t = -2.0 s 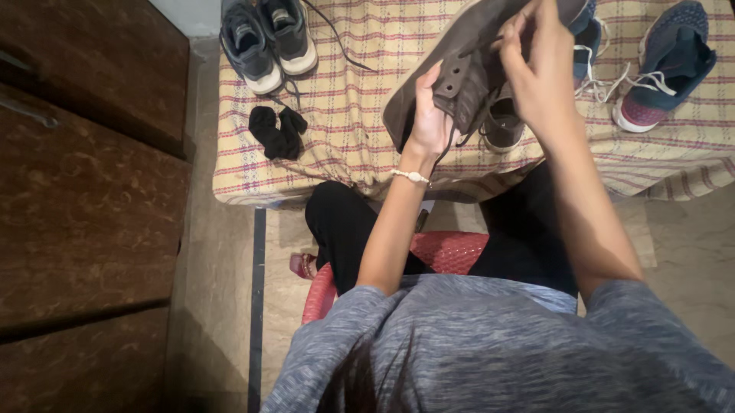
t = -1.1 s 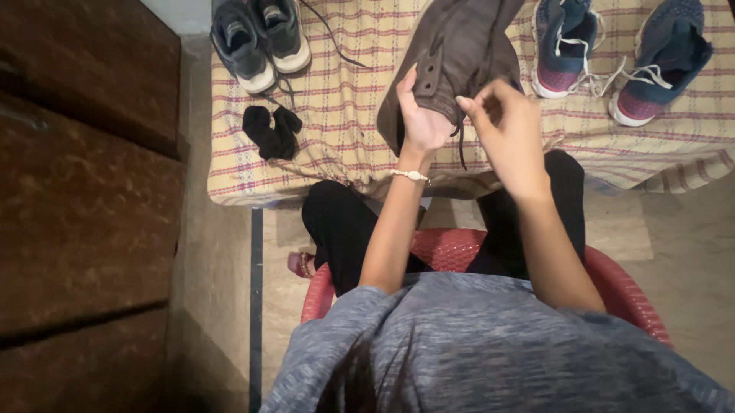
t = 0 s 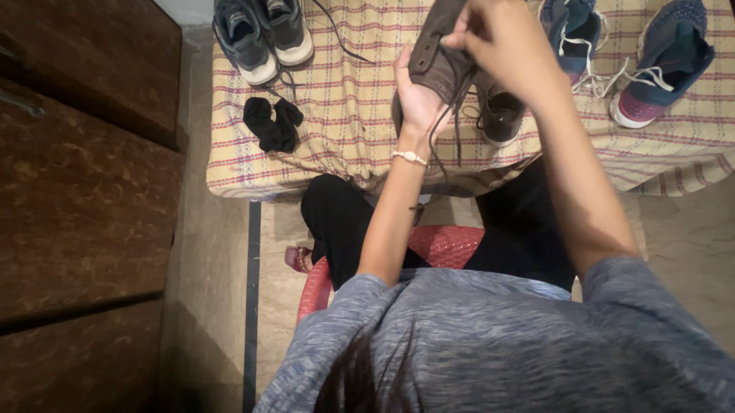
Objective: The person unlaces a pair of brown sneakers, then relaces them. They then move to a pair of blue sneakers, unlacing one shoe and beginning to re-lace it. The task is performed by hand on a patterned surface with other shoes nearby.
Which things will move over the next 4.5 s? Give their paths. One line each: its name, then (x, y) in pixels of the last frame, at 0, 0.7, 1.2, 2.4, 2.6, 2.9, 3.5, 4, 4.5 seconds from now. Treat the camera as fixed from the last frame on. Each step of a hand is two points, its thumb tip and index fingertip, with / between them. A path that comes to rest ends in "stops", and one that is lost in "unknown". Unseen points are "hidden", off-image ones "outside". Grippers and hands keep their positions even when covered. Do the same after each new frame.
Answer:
brown sneaker: (442, 52) (443, 49) (466, 46) (453, 38) (442, 46) (444, 47) (457, 38) (457, 42) (454, 43)
dark brown shoelace: (457, 92) (457, 103) (472, 98) (460, 98) (458, 98) (459, 91) (463, 76) (466, 82) (501, 73)
left hand: (404, 50)/(445, 37) (417, 49)/(454, 42) (425, 45)/(461, 37) (410, 26)/(453, 11) (417, 27)/(457, 20) (416, 34)/(459, 24) (406, 36)/(445, 18) (408, 47)/(442, 35) (437, 76)/(447, 71)
right hand: (446, 40)/(464, 30) (448, 73)/(455, 77) (494, 63)/(495, 67) unknown

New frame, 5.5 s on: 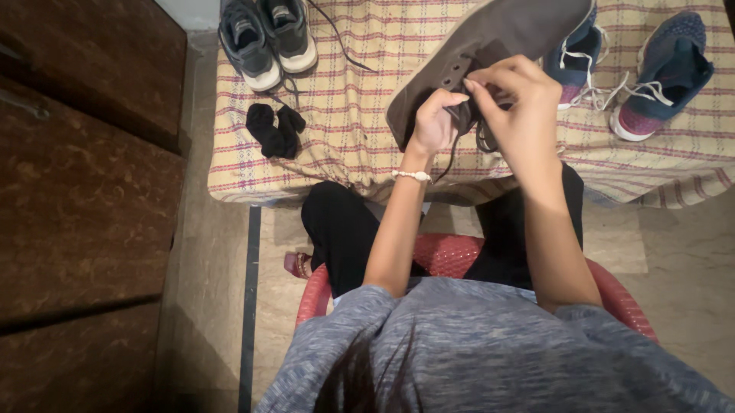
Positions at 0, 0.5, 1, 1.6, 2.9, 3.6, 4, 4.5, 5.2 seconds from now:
brown sneaker: (482, 55) (482, 60) (484, 59) (476, 69) (474, 48) (474, 57) (478, 56) (511, 62) (491, 101)
dark brown shoelace: (477, 109) (478, 122) (484, 121) (493, 96) (480, 63) (483, 64) (472, 51) (442, 51) (497, 67)
left hand: (455, 95)/(476, 86) (444, 75)/(478, 74) (456, 79)/(493, 80) (453, 86)/(484, 84) (409, 63)/(451, 44) (406, 61)/(461, 47) (412, 54)/(471, 42) (423, 45)/(478, 57) (462, 88)/(463, 76)
right hand: (471, 82)/(475, 74) (477, 79)/(483, 78) (494, 86)/(505, 69) (515, 77)/(521, 79) (620, 70)/(611, 69) (529, 62)/(529, 52) (501, 84)/(485, 81) (515, 99)/(486, 82) (504, 78)/(495, 67)

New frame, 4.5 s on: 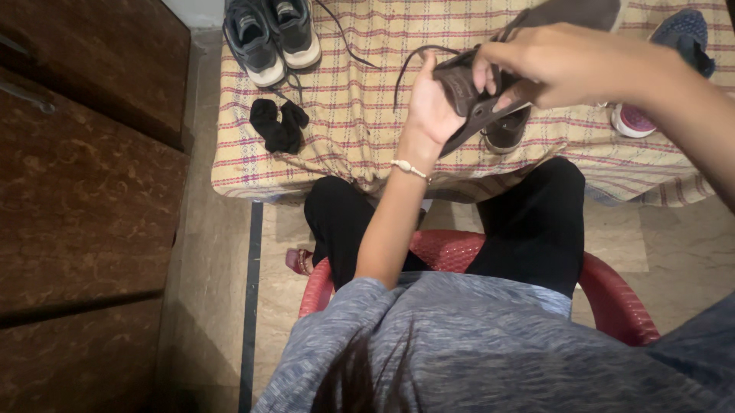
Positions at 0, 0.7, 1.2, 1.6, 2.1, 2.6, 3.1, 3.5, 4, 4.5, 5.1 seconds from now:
brown sneaker: (517, 63) (497, 101) (517, 109) (515, 109) (513, 112) (501, 107) (480, 87) (473, 99) (472, 111) (470, 109) (456, 95)
dark brown shoelace: (448, 52) (503, 68) (514, 51) (514, 55) (508, 64) (500, 61) (492, 49) (474, 79) (473, 112) (470, 116) (456, 96)
left hand: (428, 46)/(483, 58) (468, 88)/(470, 76) (475, 89)/(475, 78) (474, 88)/(474, 78) (473, 89)/(474, 80) (459, 83)/(458, 72) (452, 70)/(448, 61) (450, 88)/(447, 82) (451, 122)/(444, 119) (437, 96)/(445, 96) (437, 102)/(438, 95)
right hand: (520, 99)/(492, 83) (509, 79)/(501, 68) (510, 71)/(505, 56) (521, 62)/(514, 56) (503, 71)/(510, 51) (505, 94)/(495, 68) (477, 70)/(481, 60) (540, 48)/(546, 47) (543, 68)/(548, 71) (538, 77)/(541, 79) (468, 84)/(479, 79)

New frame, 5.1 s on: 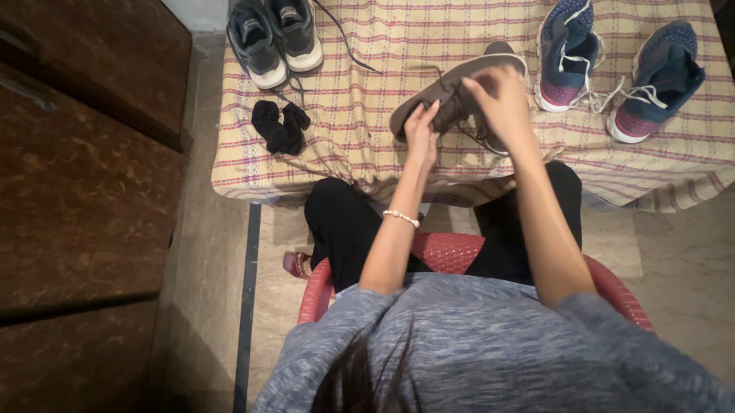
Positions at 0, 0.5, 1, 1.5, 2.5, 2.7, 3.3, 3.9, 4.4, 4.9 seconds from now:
brown sneaker: (455, 98) (459, 122) (455, 130) (454, 139) (455, 143) (466, 138) (464, 122) (459, 118) (457, 126) (435, 146)
dark brown shoelace: (455, 98) (456, 94) (443, 113) (444, 121) (441, 121) (449, 105) (451, 79) (451, 82) (439, 111) (431, 145)
left hand: (436, 104)/(438, 97) (440, 97)/(445, 97) (430, 131)/(427, 111) (431, 161)/(427, 141) (434, 124)/(435, 119) (438, 107)/(442, 101) (445, 81)/(445, 60) (441, 82)/(435, 73) (438, 101)/(424, 98) (419, 131)/(410, 127)
right hand: (467, 86)/(477, 81) (464, 59)/(459, 61) (445, 95)/(445, 97) (447, 85)/(442, 89) (446, 119)/(445, 115) (453, 108)/(452, 101) (457, 88)/(456, 81) (461, 80)/(469, 66) (448, 104)/(452, 100) (448, 148)/(444, 147)

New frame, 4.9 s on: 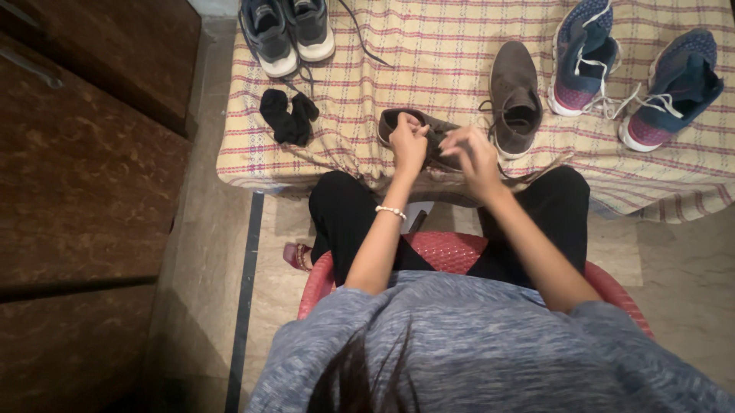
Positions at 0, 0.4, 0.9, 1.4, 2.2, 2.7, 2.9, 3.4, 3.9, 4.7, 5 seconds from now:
dark brown shoelace: (436, 140) (429, 150) (426, 144) (438, 128) (431, 139) (435, 130) (439, 120) stops
left hand: (423, 126)/(414, 122) (427, 114)/(397, 105) (428, 115)/(424, 104) (431, 118)/(430, 105) (433, 111)/(425, 105) (433, 115)/(426, 107) (434, 111)/(423, 110) (432, 115)/(421, 109) (430, 116)/(427, 115) (433, 119)/(431, 117) (435, 120)/(433, 118)
right hand: (453, 144)/(449, 143) (428, 171)/(437, 162) (417, 158)/(419, 165) (470, 133)/(467, 117) (436, 167)/(428, 157) (440, 131)/(441, 130) (442, 121)/(441, 123) (440, 125)/(447, 129) (449, 118)/(450, 114) (443, 110)/(445, 108) (442, 109)/(444, 109)

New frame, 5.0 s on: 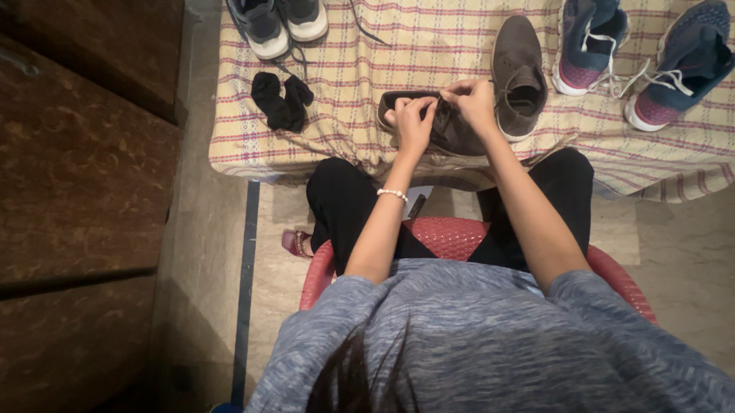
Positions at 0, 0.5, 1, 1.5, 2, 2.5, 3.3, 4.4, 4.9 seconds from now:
brown sneaker: (443, 123) (445, 122) (445, 120) (448, 121) (464, 49) (449, 42) (407, 84) (411, 93) (411, 93)
brown sneaker: (519, 77) (519, 77) (519, 77) (519, 77) (519, 77) (519, 77) (518, 74) (498, 86) (480, 97)
dark brown shoelace: (441, 101) (440, 98) (452, 76) (438, 107) (456, 71) (459, 56) (408, 86) stops
left hand: (437, 104)/(435, 102) (433, 100)/(423, 92) (416, 94)/(412, 95) (434, 76)/(426, 94) (415, 62)/(445, 55) (404, 61)/(440, 42) (383, 71)/(397, 58) (468, 101)/(470, 92) (458, 110)/(455, 108)
right hand: (444, 92)/(446, 91) (444, 93)/(445, 92) (490, 19)/(495, 19) (490, 46)/(490, 40) (490, 114)/(495, 110) (510, 104)/(500, 110) (533, 98)/(557, 101) (517, 86)/(508, 70) (483, 108)/(490, 76)

